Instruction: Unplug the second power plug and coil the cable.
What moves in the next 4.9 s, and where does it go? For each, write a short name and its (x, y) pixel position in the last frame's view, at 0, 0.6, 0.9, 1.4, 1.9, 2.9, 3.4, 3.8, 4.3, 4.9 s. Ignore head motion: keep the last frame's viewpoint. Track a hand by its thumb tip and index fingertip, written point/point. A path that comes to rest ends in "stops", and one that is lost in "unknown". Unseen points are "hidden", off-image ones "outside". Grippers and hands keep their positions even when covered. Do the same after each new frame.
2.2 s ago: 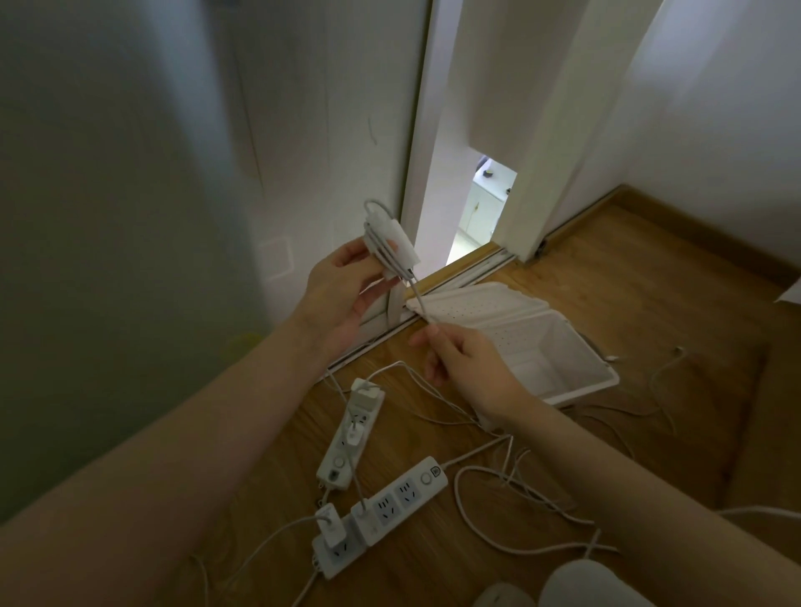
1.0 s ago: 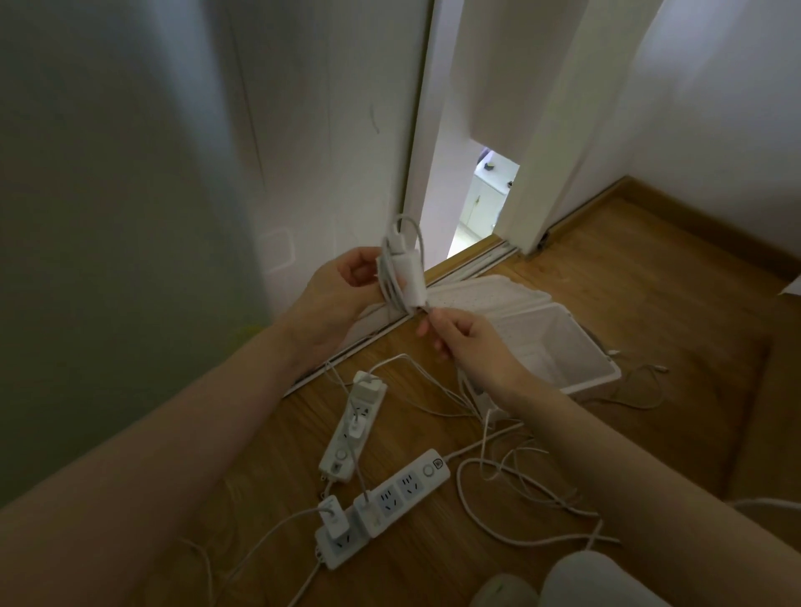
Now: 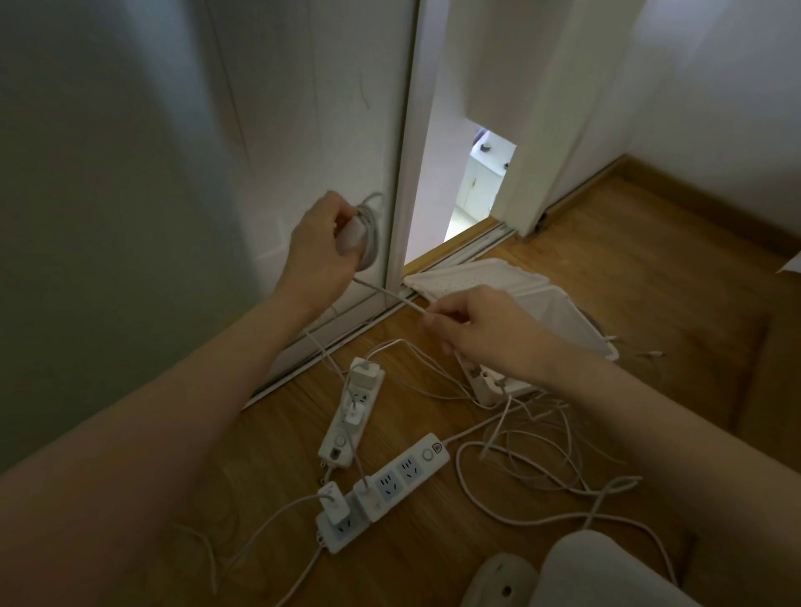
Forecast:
small white charger with cable: (358, 235) (391, 315) (367, 239) (309, 232) (345, 307) (359, 268) (367, 316) (404, 317) (379, 247) (371, 297)
left hand: (359, 226)/(357, 218) (387, 333)/(397, 299) (365, 254)/(375, 235) (317, 231)/(299, 212) (351, 309)/(360, 297) (357, 276)/(349, 260) (371, 307)/(376, 304) (392, 335)/(405, 303) (377, 257)/(375, 240) (367, 288)/(377, 286)
right hand: (418, 309)/(419, 338) (424, 252)/(422, 281) (395, 305)/(375, 319) (379, 296)/(361, 306) (384, 310)/(393, 332) (380, 317)/(383, 351) (384, 321)/(395, 343) (428, 243)/(435, 278) (401, 289)/(380, 315) (396, 305)/(402, 330)

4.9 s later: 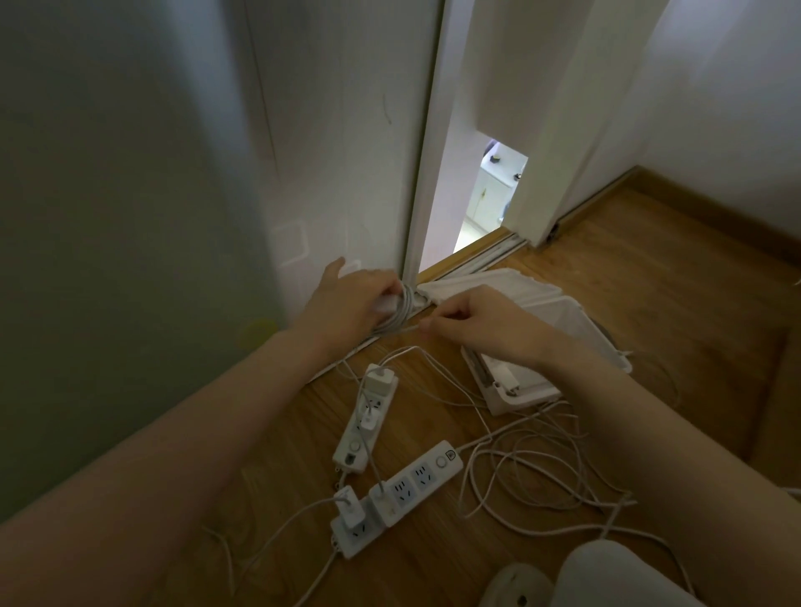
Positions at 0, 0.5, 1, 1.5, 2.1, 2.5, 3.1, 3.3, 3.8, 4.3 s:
small white charger with cable: (393, 304) (440, 337) (401, 274) (361, 341) (414, 340) (405, 346) (409, 328) (407, 326) (419, 312) (415, 340)
left hand: (389, 296)/(397, 294) (433, 347)/(444, 321) (397, 284)/(392, 264) (363, 332)/(366, 332) (405, 333)/(430, 333) (417, 330)/(433, 337) (404, 306)/(424, 316) (400, 301)/(419, 315) (416, 293)/(435, 303) (418, 339)/(426, 315)
right hand: (418, 312)/(423, 336) (450, 282)/(457, 313) (417, 308)/(395, 329) (393, 338)/(391, 355) (428, 306)/(416, 324) (424, 340)/(414, 344) (441, 337)/(432, 331) (430, 340)/(423, 335) (432, 314)/(424, 313) (434, 343)/(428, 338)

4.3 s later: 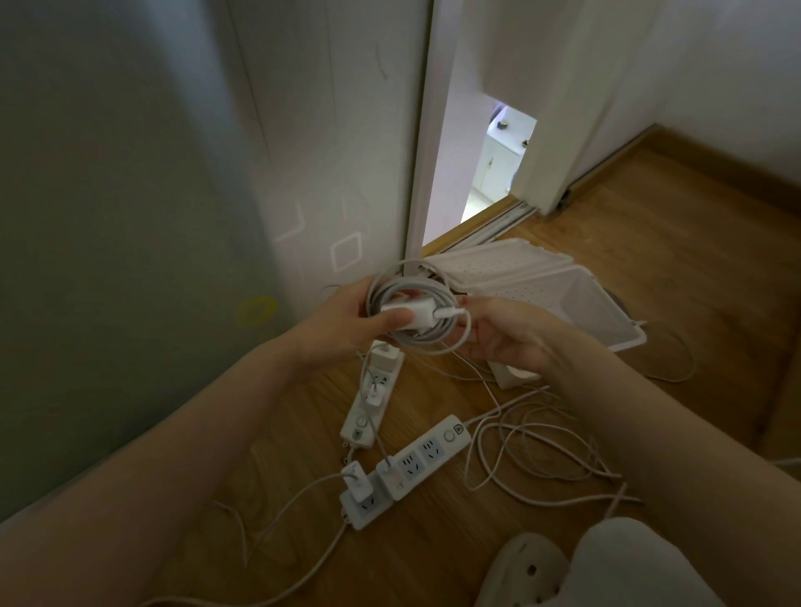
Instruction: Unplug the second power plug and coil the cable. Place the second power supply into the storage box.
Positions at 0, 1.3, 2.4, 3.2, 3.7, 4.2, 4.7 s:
small white charger with cable: (416, 313) (448, 356) (532, 330) (574, 311) stops
white plastic storage box: (566, 315) (566, 315) (566, 315) (585, 312) (623, 306) (600, 290) (586, 291)
white perforated box lid: (498, 262) (498, 262) (507, 255) (517, 259) (518, 270) (496, 281) (480, 295)
left hand: (419, 312)/(427, 287) (448, 345)/(460, 330) (458, 301)/(472, 275) (489, 298)/(491, 292) (501, 311)/(504, 302) (486, 329)/(494, 327) (473, 348)/(484, 336)
right hand: (437, 316)/(430, 311) (471, 340)/(468, 343) (530, 325)/(545, 320) (501, 347)/(499, 322) (574, 343)/(569, 326) (572, 323)/(563, 305) (541, 343)/(543, 323)

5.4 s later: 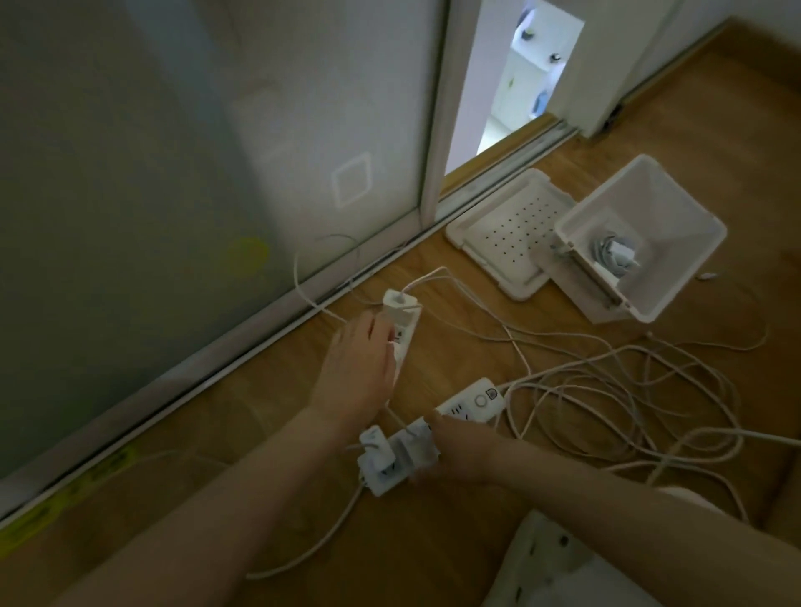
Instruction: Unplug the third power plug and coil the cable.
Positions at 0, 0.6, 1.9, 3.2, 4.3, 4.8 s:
large square white charger with cable: (417, 442) (410, 440) (446, 332) (388, 229) (420, 275) (353, 231)
left hand: (390, 339)/(392, 341) (387, 445)/(373, 423) (463, 372)/(436, 295) (417, 234)/(370, 215) (440, 271)/(437, 289) (366, 206)/(366, 253)
right hand: (409, 477)/(425, 425) (400, 442)/(414, 458) (419, 311)/(424, 332) (489, 97)/(439, 115) (494, 257)/(508, 286) (392, 261)/(369, 285)

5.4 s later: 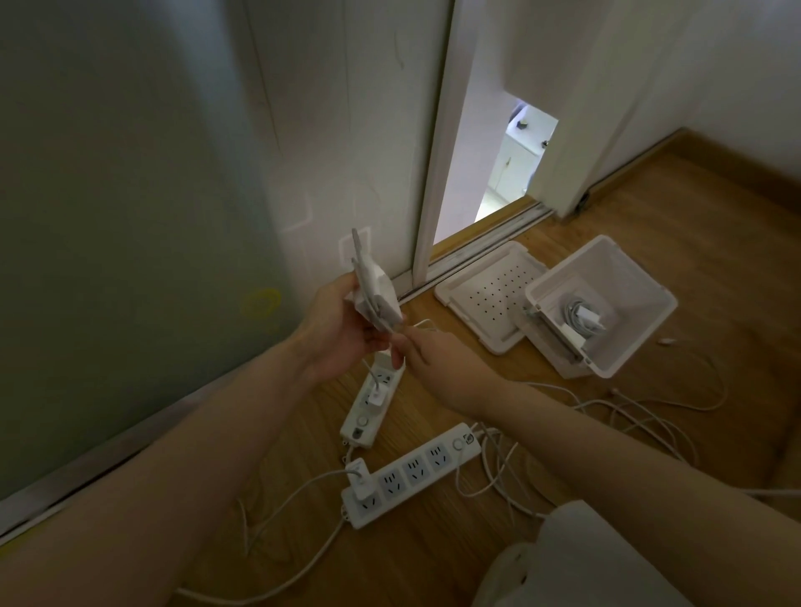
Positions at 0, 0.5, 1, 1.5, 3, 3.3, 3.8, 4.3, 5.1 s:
large square white charger with cable: (377, 295) (387, 354) (343, 293) (367, 277) (389, 292) (413, 338) (361, 316) (363, 288) (372, 355)
left hand: (369, 271)/(399, 293) (409, 326)/(379, 357) (343, 274)/(347, 312) (358, 249)/(392, 277) (379, 262)/(412, 295) (409, 296)/(424, 343) (374, 306)/(341, 335) (353, 267)/(386, 294) (396, 355)/(349, 370)
right hand: (387, 332)/(392, 362) (453, 337)/(472, 363) (392, 316)/(367, 321) (412, 331)/(394, 345) (413, 342)/(399, 348) (421, 359)/(427, 376) (427, 319)/(425, 331) (399, 344)/(388, 353) (440, 332)/(446, 343)

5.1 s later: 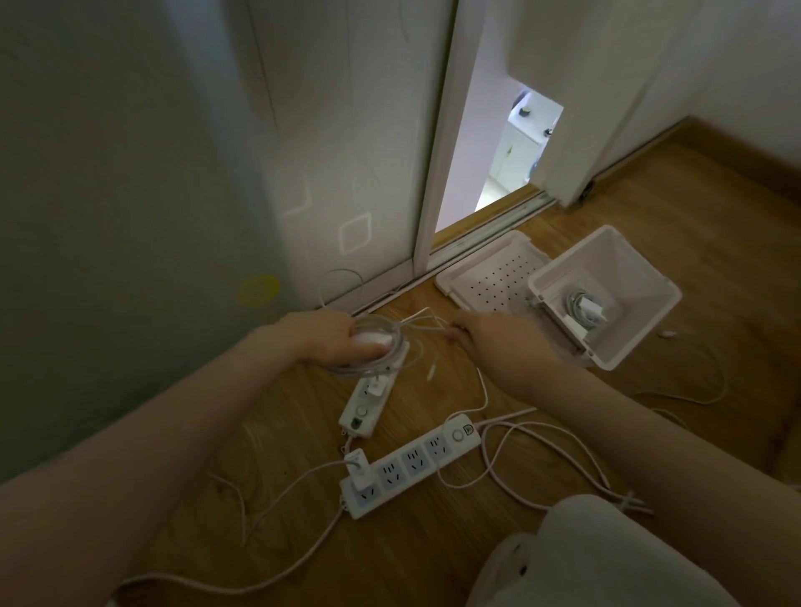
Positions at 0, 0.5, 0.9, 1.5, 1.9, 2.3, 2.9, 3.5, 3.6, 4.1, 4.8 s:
large square white charger with cable: (372, 344) (354, 286) (374, 272) (390, 361) (363, 316) (363, 288) (366, 310) (366, 309) (370, 308) (389, 329) (403, 341)
left hand: (396, 345)/(348, 359) (344, 261)/(374, 290) (354, 256)/(400, 274) (412, 349)/(381, 380) (373, 307)/(357, 332) (343, 270)/(389, 295) (327, 280)/(400, 303) (359, 300)/(386, 303) (364, 298)/(387, 302) (383, 320)/(399, 326) (406, 333)/(409, 337)
right hand: (442, 322)/(448, 333) (392, 340)/(382, 336) (405, 337)/(392, 330) (439, 344)/(449, 362) (423, 336)/(411, 341) (384, 362)/(358, 355) (393, 351)/(393, 348) (396, 336)/(388, 326) (396, 334)/(388, 327) (416, 344)/(408, 333) (433, 335)/(424, 324)

